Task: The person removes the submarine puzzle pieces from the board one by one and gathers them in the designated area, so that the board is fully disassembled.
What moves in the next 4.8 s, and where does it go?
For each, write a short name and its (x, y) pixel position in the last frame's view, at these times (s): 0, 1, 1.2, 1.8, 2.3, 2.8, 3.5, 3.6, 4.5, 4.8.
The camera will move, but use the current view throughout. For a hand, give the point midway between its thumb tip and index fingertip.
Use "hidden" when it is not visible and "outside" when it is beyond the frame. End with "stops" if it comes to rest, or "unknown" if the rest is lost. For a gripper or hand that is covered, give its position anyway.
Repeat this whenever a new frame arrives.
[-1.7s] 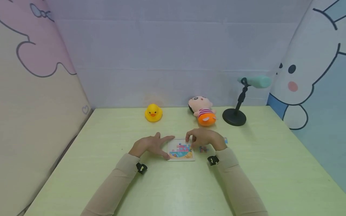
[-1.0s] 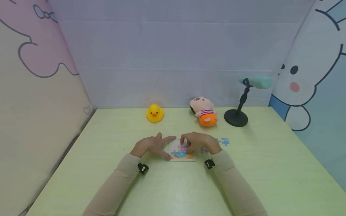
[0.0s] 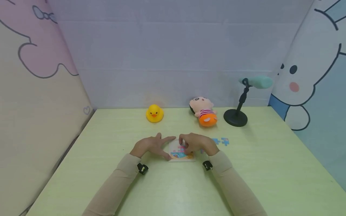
pink puzzle piece: (182, 149) (183, 148) (184, 147) (190, 145) (198, 142) (204, 143) (212, 146) (213, 147) (216, 150) (216, 150)
right hand: (181, 149) (183, 144) (185, 143) (191, 142) (199, 138) (203, 139) (212, 141) (214, 142) (216, 144) (215, 144)

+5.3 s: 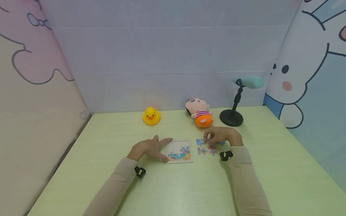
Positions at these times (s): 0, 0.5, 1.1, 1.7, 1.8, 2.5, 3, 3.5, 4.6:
pink and blue puzzle piece: (185, 150) (185, 150) (185, 150) (185, 150) (185, 150) (185, 150) (185, 150) (185, 149) (200, 143)
right hand: (207, 144) (200, 143) (192, 146) (186, 150) (186, 150) (185, 152) (185, 151) (185, 148) (199, 141)

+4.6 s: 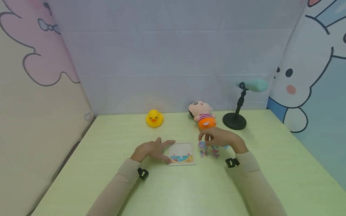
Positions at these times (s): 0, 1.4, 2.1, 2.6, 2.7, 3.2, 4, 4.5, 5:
pink and blue puzzle piece: (203, 146) (225, 153) stops
right hand: (202, 143) (225, 150) (227, 149) (220, 146) (218, 146) (203, 143) (187, 147) (180, 154) (176, 160)

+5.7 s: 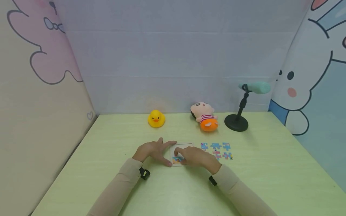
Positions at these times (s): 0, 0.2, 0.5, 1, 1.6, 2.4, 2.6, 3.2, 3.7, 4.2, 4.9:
orange and blue corner puzzle piece: (176, 160) (176, 160) (177, 159) (177, 159) (179, 159) (194, 159) (198, 160) (205, 163) (207, 165) (208, 167) (208, 169)
right hand: (177, 160) (177, 160) (177, 159) (177, 157) (179, 156) (194, 155) (198, 155) (205, 158) (207, 161) (208, 162) (203, 157)

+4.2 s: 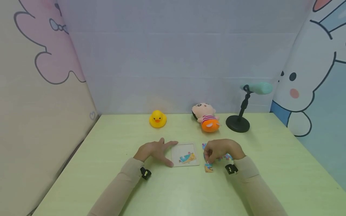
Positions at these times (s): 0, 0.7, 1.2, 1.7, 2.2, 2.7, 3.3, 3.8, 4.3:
right hand: (209, 162) (204, 157) (193, 156) (189, 158) (185, 159) stops

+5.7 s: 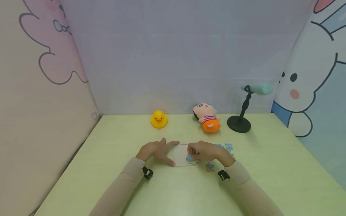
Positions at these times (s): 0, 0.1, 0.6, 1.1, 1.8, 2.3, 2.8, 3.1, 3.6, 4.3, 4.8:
blue edge puzzle piece: (191, 160) (192, 160) (205, 161) (217, 163) (222, 167) stops
right hand: (191, 157) (191, 157) (204, 158) (214, 160) (220, 164) (222, 163) (216, 160) (212, 158) (204, 155) (196, 156) (194, 157)

